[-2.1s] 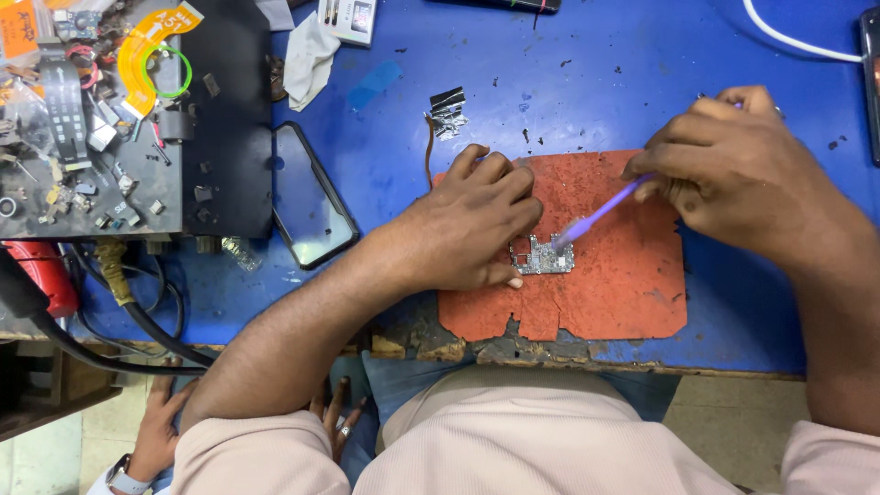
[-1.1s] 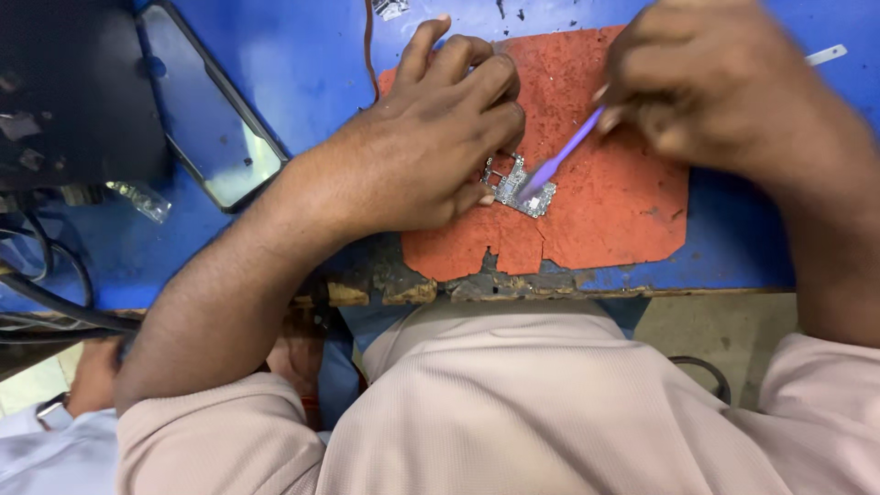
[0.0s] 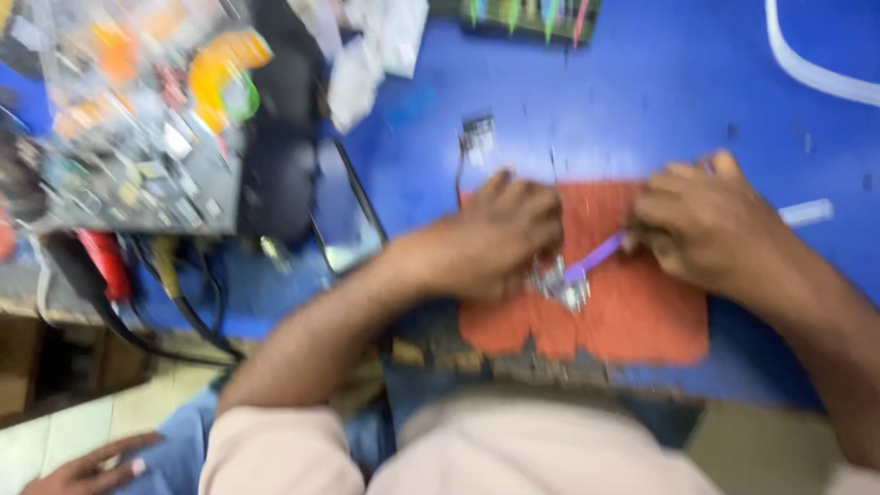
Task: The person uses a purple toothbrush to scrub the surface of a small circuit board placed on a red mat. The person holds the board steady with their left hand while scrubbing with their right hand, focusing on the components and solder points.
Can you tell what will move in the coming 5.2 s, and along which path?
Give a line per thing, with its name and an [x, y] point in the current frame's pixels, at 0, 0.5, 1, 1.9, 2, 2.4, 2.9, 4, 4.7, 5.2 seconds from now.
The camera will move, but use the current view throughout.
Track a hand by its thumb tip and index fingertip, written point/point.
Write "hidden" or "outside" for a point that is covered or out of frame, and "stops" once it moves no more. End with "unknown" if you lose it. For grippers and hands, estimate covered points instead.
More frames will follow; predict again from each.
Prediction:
purple toothbrush: [615, 243] [603, 262] [616, 238] [612, 245] [586, 262] [591, 263] [597, 254] [592, 263] [611, 270] [622, 251]

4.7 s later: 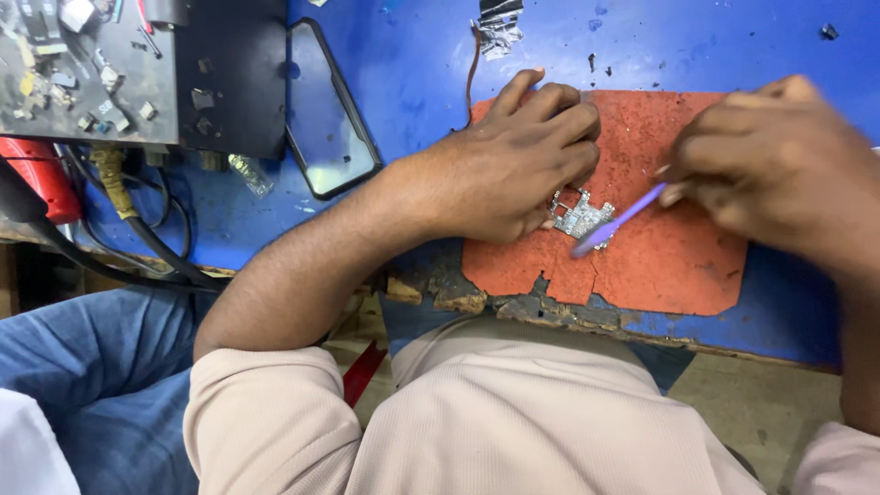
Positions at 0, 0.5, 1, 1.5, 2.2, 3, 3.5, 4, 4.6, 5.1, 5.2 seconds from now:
purple toothbrush: [642, 203] [660, 180] [648, 192] [625, 196] [625, 201] [680, 164] [672, 178] [677, 164] [636, 186] [678, 176] [655, 181]
small circuit board: [582, 219] [582, 219] [587, 218] [590, 218] [595, 220] [588, 218] [586, 214] [591, 194] [586, 195] stops
left hand: [537, 216]/[573, 174] [537, 209]/[572, 169] [543, 206]/[574, 173] [547, 203]/[574, 169] [550, 201]/[575, 172] [563, 194]/[589, 173] [568, 213]/[590, 156] [564, 229]/[572, 160] [553, 225]/[571, 169] [551, 218]/[572, 168] [553, 212]/[569, 171]
right hand: [685, 189]/[692, 178] [692, 164]/[698, 162] [692, 175]/[695, 174] [674, 174]/[674, 177] [690, 172]/[674, 179] [713, 161]/[713, 158] [726, 152]/[723, 157] [722, 151]/[717, 155] [688, 204]/[697, 187] [694, 181]/[700, 174] [682, 197]/[691, 187]

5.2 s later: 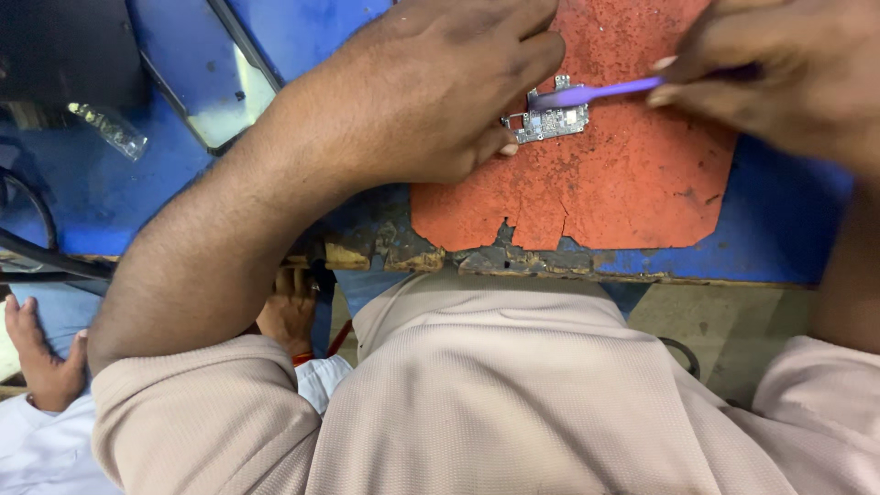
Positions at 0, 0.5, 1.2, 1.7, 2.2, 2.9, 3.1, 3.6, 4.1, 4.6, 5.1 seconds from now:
purple toothbrush: [630, 87] [608, 94] [603, 87] [624, 82] [649, 67] [619, 80] [642, 76] [595, 93] [629, 76] [611, 79] [623, 76]
left hand: [512, 138]/[528, 81] [514, 145]/[527, 80] [502, 149]/[534, 60] [498, 145]/[535, 58] [503, 135]/[525, 74] [503, 138]/[522, 70] [490, 141]/[519, 69] [499, 142]/[521, 65] [500, 145]/[530, 62] [499, 150]/[527, 68] [501, 147]/[535, 58]
right hand: [662, 105]/[672, 90] [651, 107]/[667, 87] [654, 108]/[665, 75] [657, 104]/[672, 70] [683, 84]/[711, 44] [670, 95]/[661, 74] [693, 87]/[673, 61] [648, 111]/[633, 90] [671, 92]/[663, 70] [651, 101]/[644, 77] [674, 93]/[664, 71]

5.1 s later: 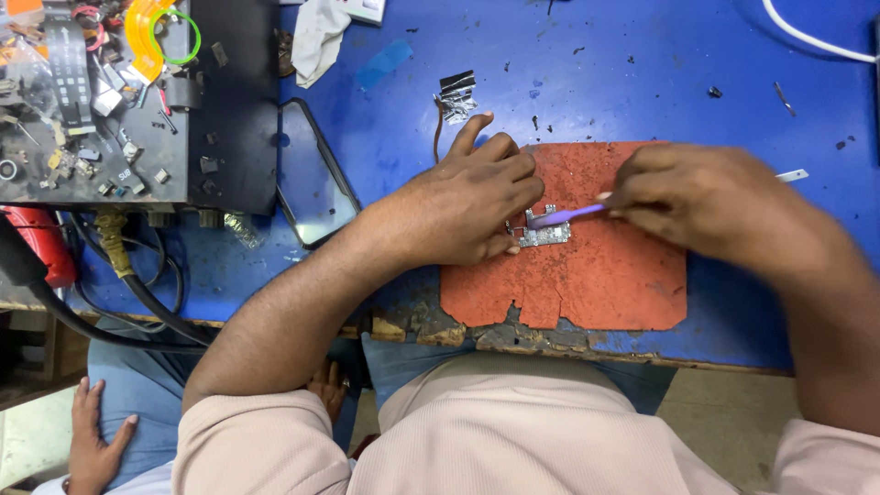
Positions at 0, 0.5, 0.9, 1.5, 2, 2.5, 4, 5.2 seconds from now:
purple toothbrush: [593, 209] [590, 206] [573, 218] [593, 209] [572, 220] [597, 223] [595, 217] [563, 220]
left hand: [510, 253]/[530, 197] [505, 254]/[526, 202] [505, 255]/[521, 211] [501, 255]/[524, 209] [502, 252]/[526, 202] [503, 248]/[519, 205] [484, 223]/[518, 201] [494, 220]/[526, 196]
right hand: [628, 220]/[619, 206] [615, 223]/[610, 210] [608, 232]/[601, 212] [621, 217]/[611, 201] [612, 229]/[606, 215] [628, 233]/[621, 220] [625, 226]/[621, 213] [612, 230]/[591, 217]

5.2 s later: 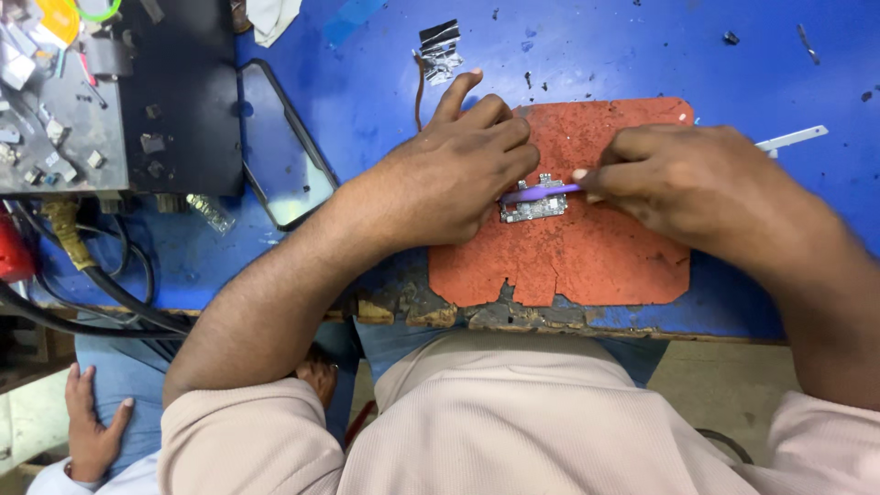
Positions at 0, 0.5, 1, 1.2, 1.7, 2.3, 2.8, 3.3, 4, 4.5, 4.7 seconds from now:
purple toothbrush: [567, 188] [596, 175] [587, 181] [598, 176] [589, 178] [600, 172] [580, 180] [577, 183] [581, 177] [600, 184] [576, 186]
left hand: [491, 192]/[526, 164] [488, 188]/[527, 165] [487, 186]/[525, 165] [483, 184]/[526, 162] [487, 187]/[528, 164] [481, 185]/[524, 163] [485, 185]/[527, 165] [483, 190]/[526, 163] [476, 182]/[516, 166] [472, 188]/[506, 175] [481, 186]/[509, 181]
right hand: [621, 199]/[598, 185] [638, 190]/[626, 175] [622, 196]/[611, 179] [634, 189]/[625, 172] [622, 194]/[618, 177] [634, 189]/[628, 170] [614, 197]/[605, 180] [619, 197]/[608, 180] [622, 192]/[614, 175] [628, 198]/[615, 177] [616, 201]/[600, 180]

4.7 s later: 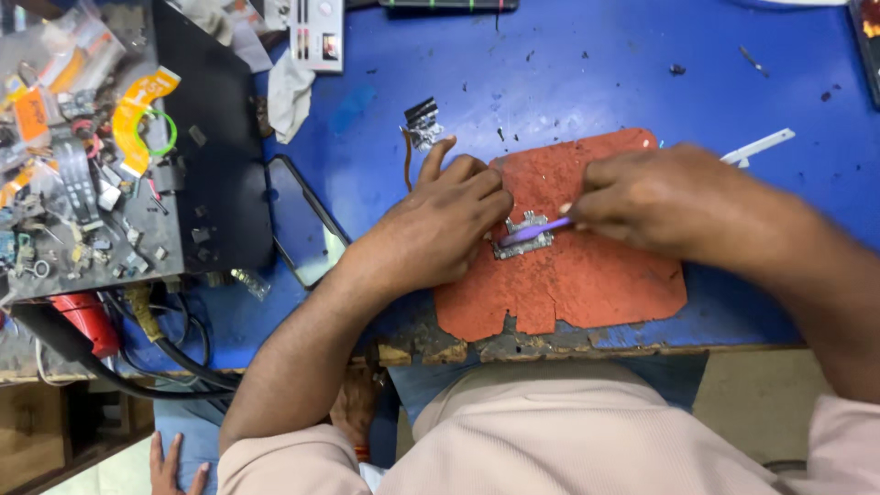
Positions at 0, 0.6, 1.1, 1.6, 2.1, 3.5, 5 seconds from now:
purple toothbrush: [555, 224] [544, 224] [576, 212] [560, 220] [587, 225] [583, 232] [552, 221]
left hand: [469, 234]/[492, 227] [473, 229]/[492, 218] [469, 226]/[499, 211] [471, 229]/[494, 216] [467, 227]/[503, 207] [466, 232]/[498, 215] [471, 233]/[492, 217]
right hand: [593, 234]/[577, 217] [589, 234]/[573, 218] [611, 223]/[597, 202] [591, 236]/[575, 215] [621, 233]/[610, 218] [609, 243]/[593, 221] [592, 236]/[579, 222]

